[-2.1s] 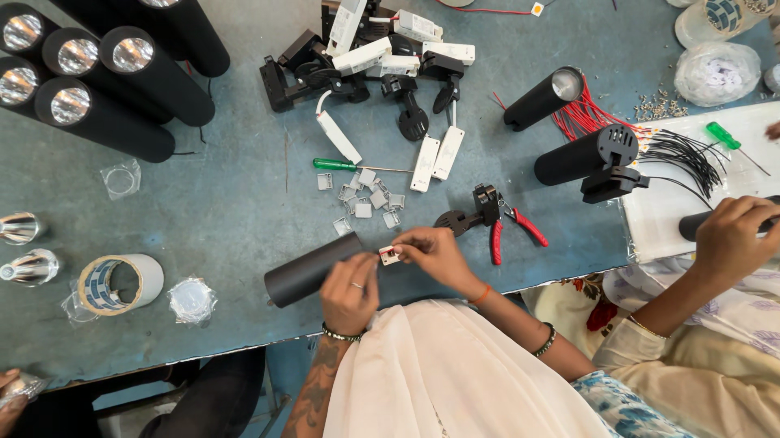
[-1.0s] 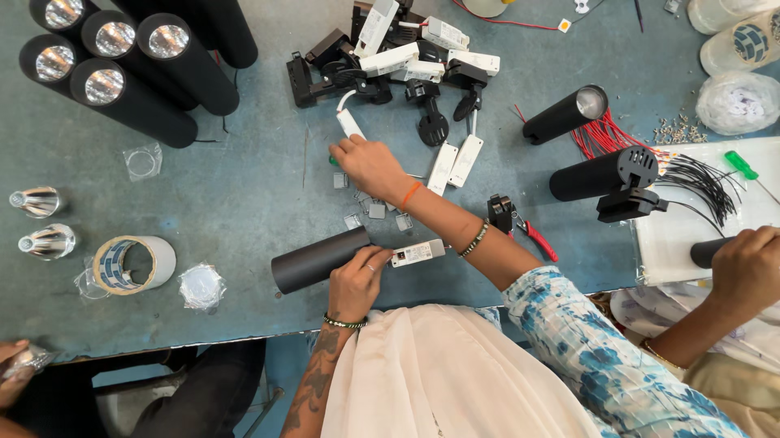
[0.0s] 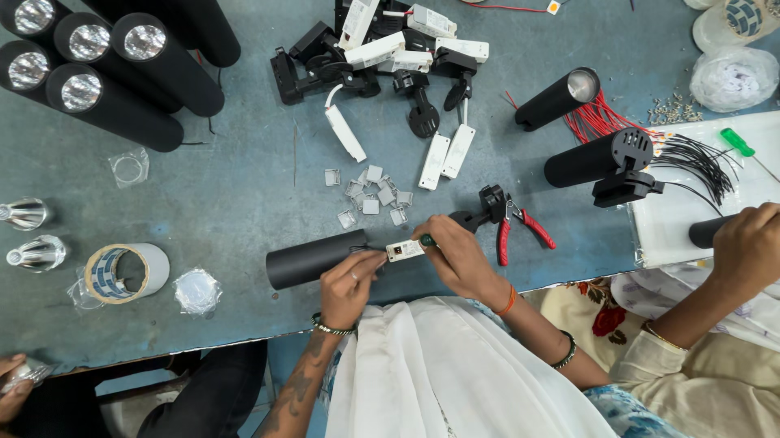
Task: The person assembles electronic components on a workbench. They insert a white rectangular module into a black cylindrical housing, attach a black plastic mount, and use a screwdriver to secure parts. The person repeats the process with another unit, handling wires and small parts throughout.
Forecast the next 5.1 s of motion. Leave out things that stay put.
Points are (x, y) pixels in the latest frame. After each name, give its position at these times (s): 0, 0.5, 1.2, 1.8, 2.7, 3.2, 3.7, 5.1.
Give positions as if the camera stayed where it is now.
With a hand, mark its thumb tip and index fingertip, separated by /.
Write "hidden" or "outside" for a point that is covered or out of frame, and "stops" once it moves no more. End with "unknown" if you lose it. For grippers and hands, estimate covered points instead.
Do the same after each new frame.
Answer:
white rectangular driver module: (406, 249) (409, 249) (392, 254) (372, 261) (380, 274) (385, 281) (379, 286) (389, 262)
green-handled screwdriver: (428, 241) (451, 228) (441, 238) (383, 250) (373, 276) (391, 265) (399, 274) (426, 246)
left hand: (371, 265)/(382, 254) (382, 256)/(393, 249) (365, 232)/(368, 224) (356, 224)/(359, 220) (370, 240)/(371, 236) (360, 266)/(367, 264) (371, 265)/(366, 257) (368, 277)/(369, 279)
right hand: (427, 246)/(419, 237) (442, 230)/(437, 223) (421, 243)/(419, 232) (362, 257)/(370, 251) (379, 282)/(369, 271) (382, 266)/(379, 258) (380, 273)/(377, 261) (407, 255)/(405, 254)

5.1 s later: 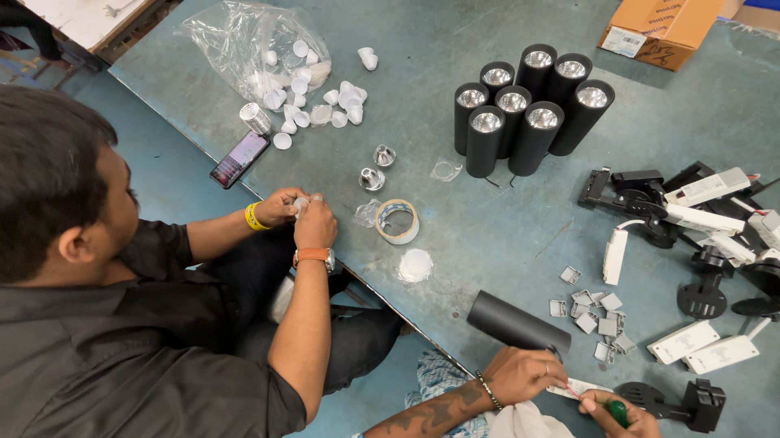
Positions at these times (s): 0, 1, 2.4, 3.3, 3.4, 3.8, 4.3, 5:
green-handled screwdriver: (619, 414) (603, 408) (607, 400) (600, 403) (600, 404) (602, 405) (611, 403) (618, 408)
right hand: (587, 401)/(584, 397) (575, 396)/(581, 380) (574, 385)/(582, 380) (570, 384)/(576, 384) (570, 385)/(576, 384) (572, 389)/(576, 387) (578, 390)/(587, 389) (588, 390)/(593, 387)

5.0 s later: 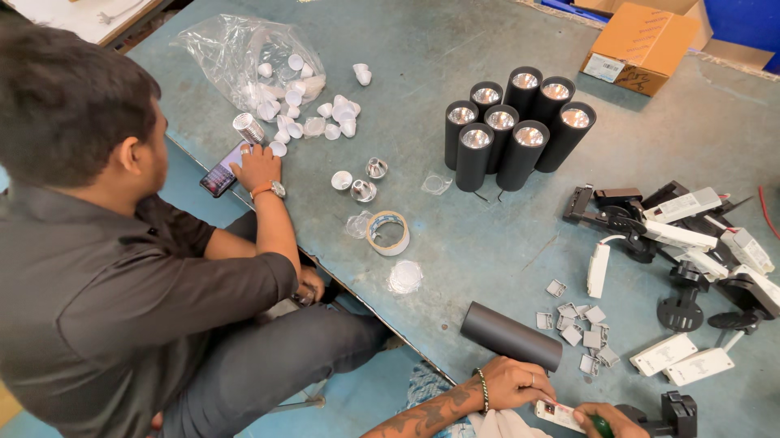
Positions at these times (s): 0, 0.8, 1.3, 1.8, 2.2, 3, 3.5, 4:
white rectangular driver module: (559, 415) (601, 420) (600, 420) (587, 423) (577, 418) (576, 420) (596, 418) (599, 420)
green-handled screwdriver: (602, 426) outside outside hidden hidden hidden (670, 437) (648, 436)
left hand: (548, 400)/(548, 400) (573, 405)/(582, 404) (568, 408)/(576, 407) (550, 409)/(554, 410) (548, 409)/(544, 404) (545, 411)/(547, 409) (557, 401)/(566, 400) (562, 405)/(577, 402)
right hand: (573, 408)/(578, 405) outside/(617, 414) outside/(618, 415) outside (626, 434)/outside (601, 398)/(604, 424) outside outside

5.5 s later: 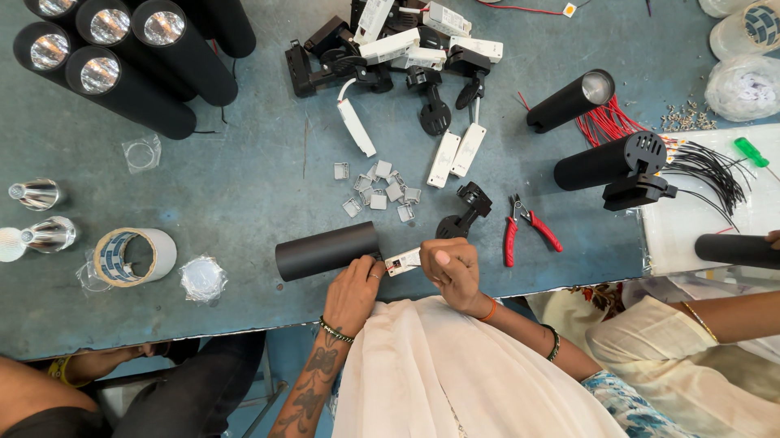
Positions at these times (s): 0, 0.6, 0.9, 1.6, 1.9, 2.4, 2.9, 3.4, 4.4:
green-handled screwdriver: (423, 264) (422, 264) (421, 262) (418, 263) (415, 262) (409, 260) (407, 264) (404, 265) (414, 245)
right hand: (442, 254)/(453, 279) (442, 254)/(453, 279) (440, 255)/(451, 280) (439, 262)/(451, 281) (415, 269)/(430, 278) (427, 244)/(443, 269) (424, 242)/(439, 271) (423, 250)/(436, 276) (392, 246)/(392, 241)

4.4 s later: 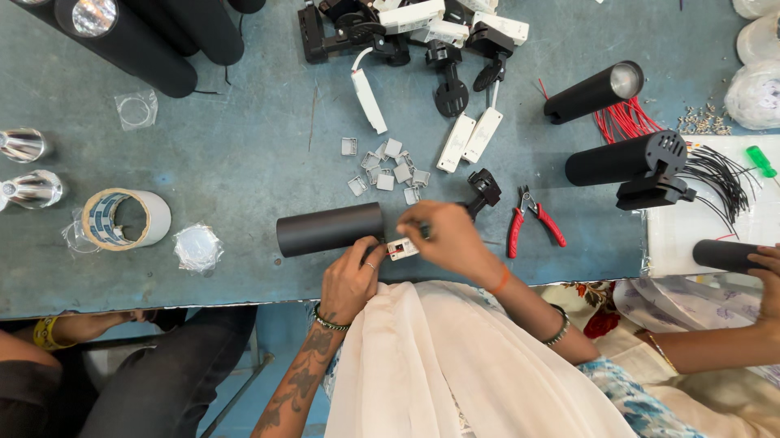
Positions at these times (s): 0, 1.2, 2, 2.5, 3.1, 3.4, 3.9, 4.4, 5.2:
green-handled screwdriver: (424, 230) (433, 247) (433, 254) (435, 251) (443, 246) (435, 249) (424, 246) (419, 247) (408, 249)
left hand: (373, 261)/(382, 247) (392, 254)/(398, 247) (399, 254)/(404, 250) (382, 257)/(391, 255) (389, 257)/(393, 255) stops
right hand: (401, 228)/(401, 223) (415, 254)/(414, 248) (426, 255)/(421, 254) (420, 253)/(417, 248) (424, 236)/(422, 240) (470, 231)/(466, 262) (456, 220)/(453, 255) (451, 226)/(447, 257) (434, 236)/(435, 266)

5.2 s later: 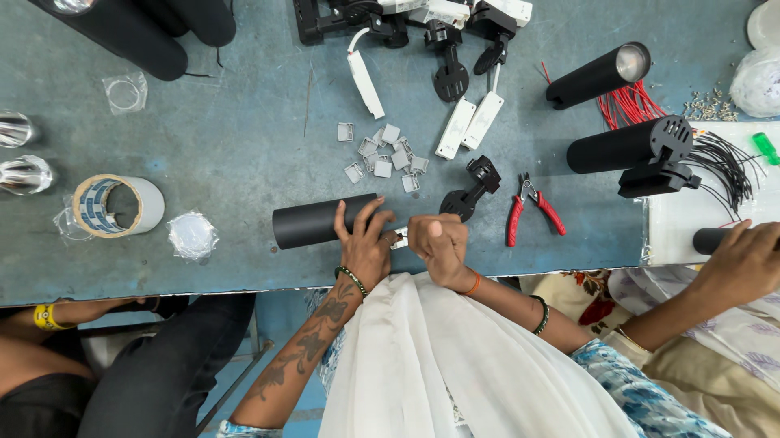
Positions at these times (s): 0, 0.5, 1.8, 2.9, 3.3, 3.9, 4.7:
white rectangular driver module: (400, 237) (425, 233) (425, 233) (425, 233) (425, 233) (425, 233) (442, 225)
black cylindrical housing: (324, 221) (325, 222) (347, 209) stops
green-handled screwdriver: (407, 236) hidden (496, 206) stops
small gray plastic cover: hidden hidden (430, 195) (410, 201) (420, 205) (437, 205) (421, 216)
left hand: (391, 239)/(392, 240) (391, 239)/(391, 216) (420, 223)/(433, 194) (406, 206)/(404, 196) (412, 210)/(406, 201) (400, 245)/(400, 232) (421, 222)/(424, 213)
right hand: (434, 223)/(435, 253) (480, 205)/(493, 211) (434, 199)/(429, 177) (419, 217)/(414, 194) (423, 219)/(417, 192) (445, 215)/(434, 206) (434, 218)/(433, 204)

